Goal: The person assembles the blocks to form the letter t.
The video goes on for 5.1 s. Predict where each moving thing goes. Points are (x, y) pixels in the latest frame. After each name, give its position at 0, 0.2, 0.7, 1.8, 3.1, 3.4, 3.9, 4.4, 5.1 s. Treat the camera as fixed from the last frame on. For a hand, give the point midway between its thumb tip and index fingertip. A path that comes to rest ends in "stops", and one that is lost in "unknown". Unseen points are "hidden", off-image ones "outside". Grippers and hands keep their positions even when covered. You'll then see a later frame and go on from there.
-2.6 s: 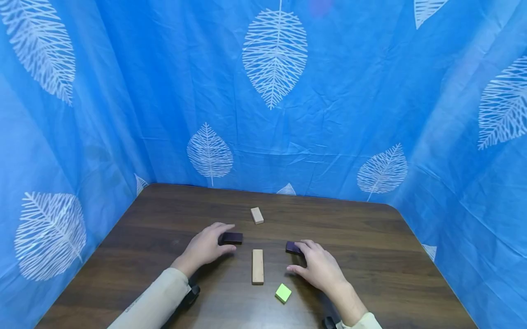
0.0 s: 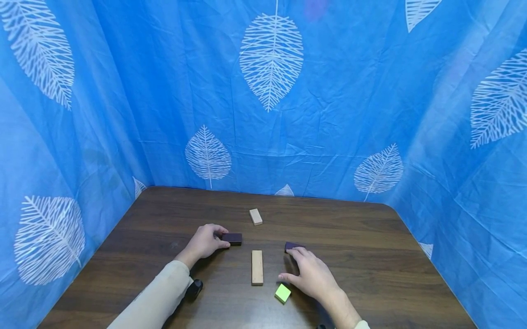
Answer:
dark purple block: (231, 239) (233, 238) (239, 239) (246, 243) (247, 245) stops
left hand: (230, 240) (232, 240) (238, 241) (245, 246) (245, 247) (246, 247) (253, 256) (258, 265) (256, 256)

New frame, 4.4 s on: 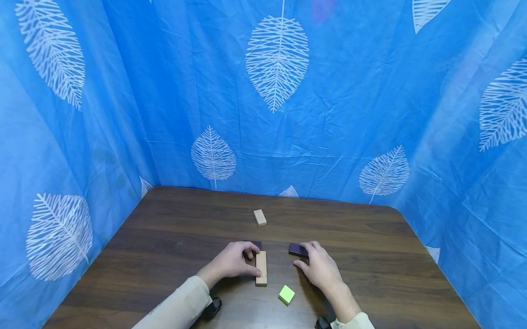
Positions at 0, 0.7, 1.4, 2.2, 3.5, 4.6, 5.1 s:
dark purple block: (298, 249) (298, 249) (298, 249) (299, 250) (299, 249) (293, 248) (283, 248)
left hand: (262, 266) (260, 257) stops
right hand: (300, 255) (300, 255) (302, 255) (305, 254) (305, 254) (299, 252) (290, 251)

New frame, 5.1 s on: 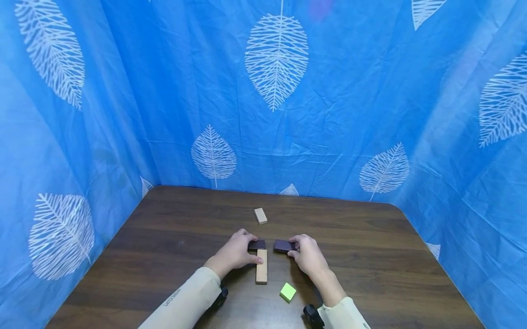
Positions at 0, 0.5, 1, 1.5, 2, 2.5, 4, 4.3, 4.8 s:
dark purple block: (284, 246) (278, 245) (276, 245) (276, 246) stops
left hand: (261, 251) (261, 252) (262, 252) (262, 252) (262, 252) (262, 252) (261, 248) (255, 234) (254, 220)
right hand: (290, 249) (284, 249) (281, 248) (279, 248) (278, 249) (277, 249) (270, 249) stops

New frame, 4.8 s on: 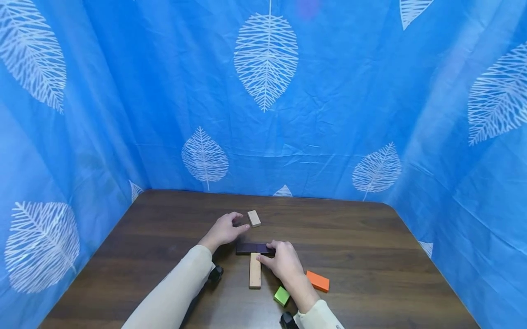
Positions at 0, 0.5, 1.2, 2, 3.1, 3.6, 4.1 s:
short light wooden block: (254, 218) (254, 218) (253, 217) (254, 220) (254, 232) stops
left hand: (246, 223) (248, 216) (253, 218) (254, 222) (254, 233) stops

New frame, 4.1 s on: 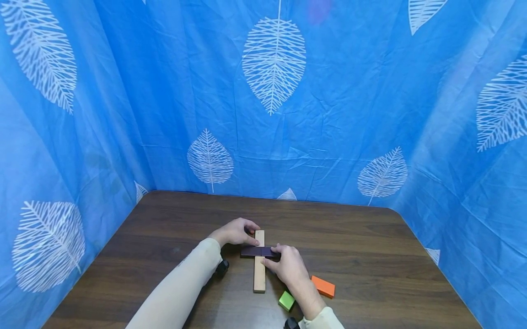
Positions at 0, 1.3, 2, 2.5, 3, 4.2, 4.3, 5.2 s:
left hand: (261, 238) (263, 243) (262, 252) stops
right hand: (268, 256) (268, 256) (268, 256) (268, 256) (268, 257) (286, 299) (286, 302) (284, 308)

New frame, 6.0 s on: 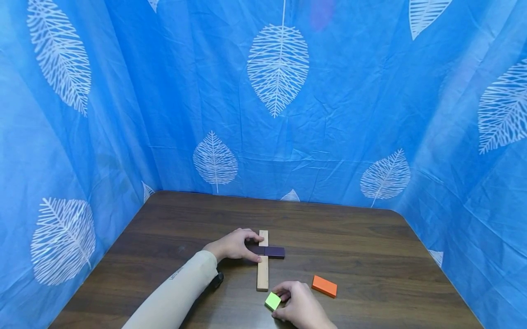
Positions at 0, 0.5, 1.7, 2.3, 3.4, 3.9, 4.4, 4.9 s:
right hand: (273, 308) (267, 307) (266, 305) (266, 306) (312, 285) (326, 291) stops

